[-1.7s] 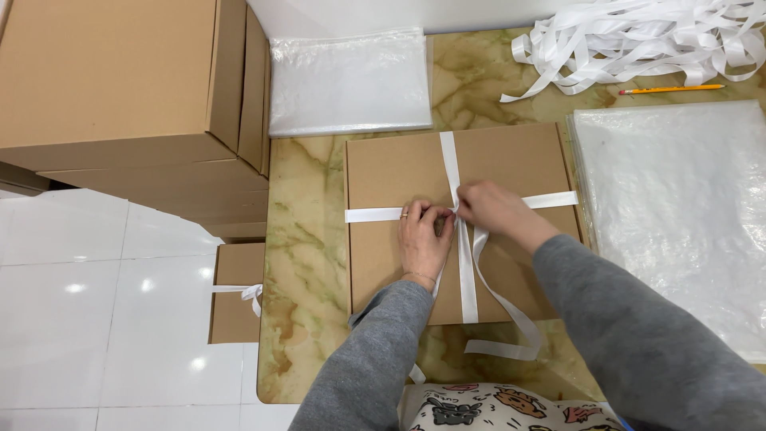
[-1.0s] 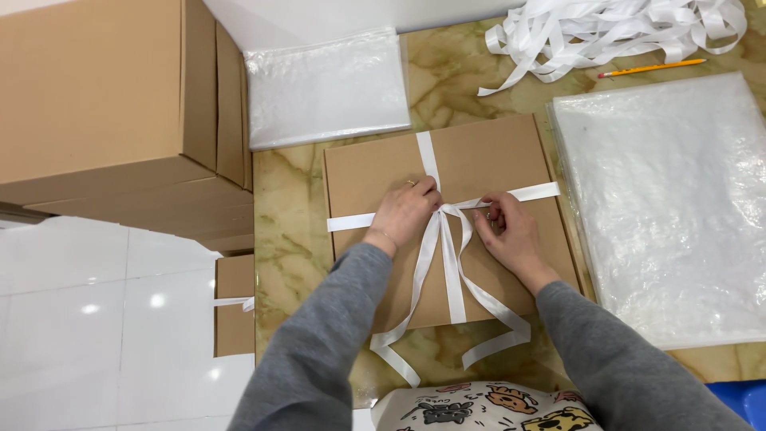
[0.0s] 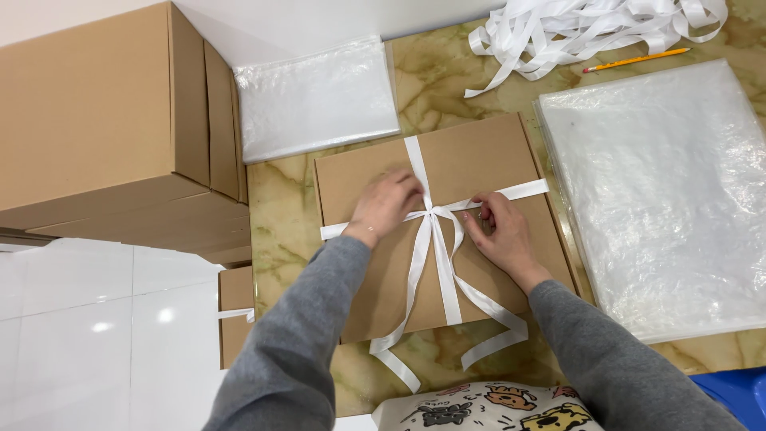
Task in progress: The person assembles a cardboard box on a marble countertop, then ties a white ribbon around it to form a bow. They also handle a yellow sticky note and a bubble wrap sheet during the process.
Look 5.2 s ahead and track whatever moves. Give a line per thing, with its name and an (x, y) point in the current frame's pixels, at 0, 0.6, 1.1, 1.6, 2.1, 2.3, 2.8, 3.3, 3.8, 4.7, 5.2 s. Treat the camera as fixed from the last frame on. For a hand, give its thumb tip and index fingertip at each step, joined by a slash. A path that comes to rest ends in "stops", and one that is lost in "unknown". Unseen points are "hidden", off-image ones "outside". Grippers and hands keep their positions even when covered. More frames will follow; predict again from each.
flat brown cardboard box: (440, 227) (440, 231) (451, 277) (457, 287) stops
white satin ribbon: (432, 212) (432, 225) (432, 225) (444, 252) (456, 258) (462, 262) (455, 261) (456, 258) (457, 257) (469, 256) (464, 261)
left hand: (418, 197)/(417, 193) (359, 176)/(340, 157) (356, 292)/(324, 287) (438, 281)/(434, 278) (437, 271)/(440, 273) (442, 271)/(449, 270) (418, 270)/(414, 263) (433, 276)/(429, 271) (434, 279)/(431, 274) (448, 263)/(451, 264) (439, 277)/(437, 275)
right hand: (465, 215)/(474, 201) (530, 263)/(554, 234) (545, 250)/(571, 213) (483, 306)/(490, 298) (475, 295)/(484, 291) (471, 296)/(483, 290) (476, 297)/(488, 289) (446, 289)/(454, 276) (444, 285)/(452, 277) (452, 287)/(459, 276) (451, 289)/(455, 279)

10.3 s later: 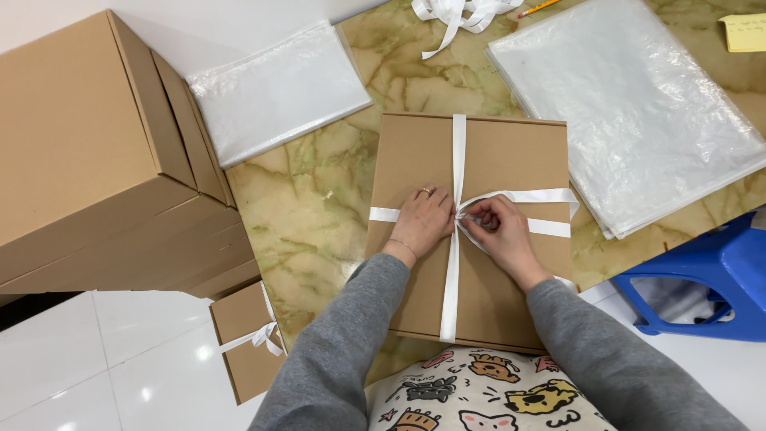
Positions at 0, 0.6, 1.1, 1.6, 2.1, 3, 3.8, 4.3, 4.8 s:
right hand: (463, 223)/(471, 213) (462, 221)/(472, 211) (463, 223)/(470, 212) (464, 222)/(468, 211) (481, 230)/(495, 209) (494, 229)/(501, 213) (493, 232)/(498, 221) (462, 224)/(467, 210) (466, 223)/(469, 214)

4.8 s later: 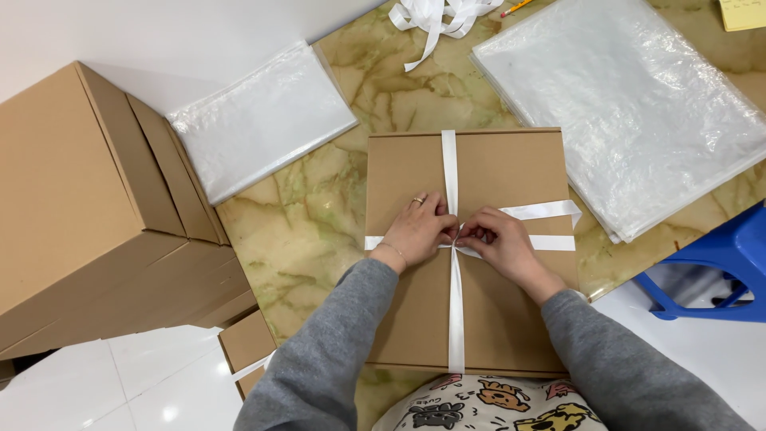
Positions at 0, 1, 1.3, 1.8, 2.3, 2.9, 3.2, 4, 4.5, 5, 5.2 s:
left hand: (452, 239)/(448, 234) (450, 239)/(448, 234) (451, 234)/(452, 233) (444, 227)/(439, 224) (453, 241)/(449, 235) (450, 240)/(447, 235) (434, 228)/(431, 224) (449, 240)/(448, 236) stops
right hand: (461, 244)/(463, 235) (458, 246)/(463, 232) (458, 245)/(465, 234) (463, 245)/(466, 228) (484, 236)/(489, 216) (482, 237)/(487, 219) (483, 238)/(486, 221) (458, 247)/(461, 233) (462, 243)/(465, 232) stops

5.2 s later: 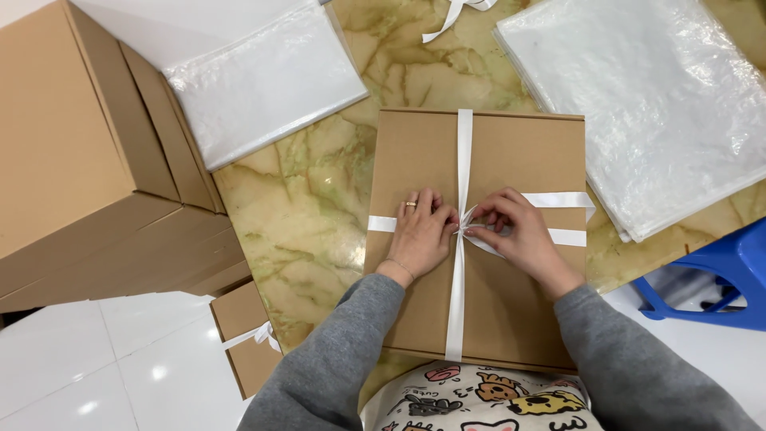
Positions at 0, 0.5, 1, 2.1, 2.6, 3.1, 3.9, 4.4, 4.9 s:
right hand: (468, 231)/(475, 216) (467, 228)/(470, 218) (471, 231)/(475, 218) (468, 227)/(475, 219) (483, 223)/(483, 215) (469, 230)/(470, 226) (472, 232)/(468, 234) (476, 244)/(474, 233) (467, 241)/(473, 229)

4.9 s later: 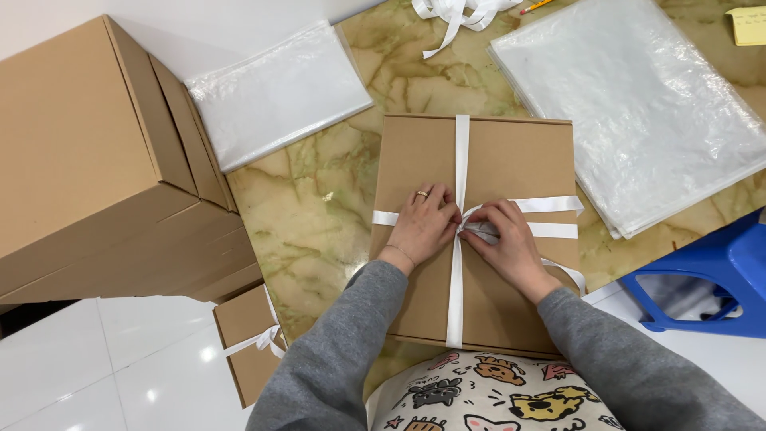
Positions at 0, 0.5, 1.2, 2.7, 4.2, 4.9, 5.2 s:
flat brown cardboard box: (475, 232) (475, 232) (475, 232) (475, 232) (452, 237) (483, 215) (531, 212)
white satin ribbon: (462, 226) (461, 227) (474, 237) (458, 233) (347, 250) (288, 229) (273, 265)
left hand: (453, 223)/(450, 222) (452, 221)/(447, 219) (448, 192)/(441, 193) (470, 267)/(439, 255) (340, 275)/(341, 282) (256, 250)/(272, 255) (177, 225)/(190, 214)
right hand: (466, 233)/(472, 221) (462, 239)/(467, 226) (590, 247)/(581, 259) (524, 214)/(520, 194) (546, 219)/(557, 218) (572, 174)/(551, 183) (630, 184)/(612, 187)

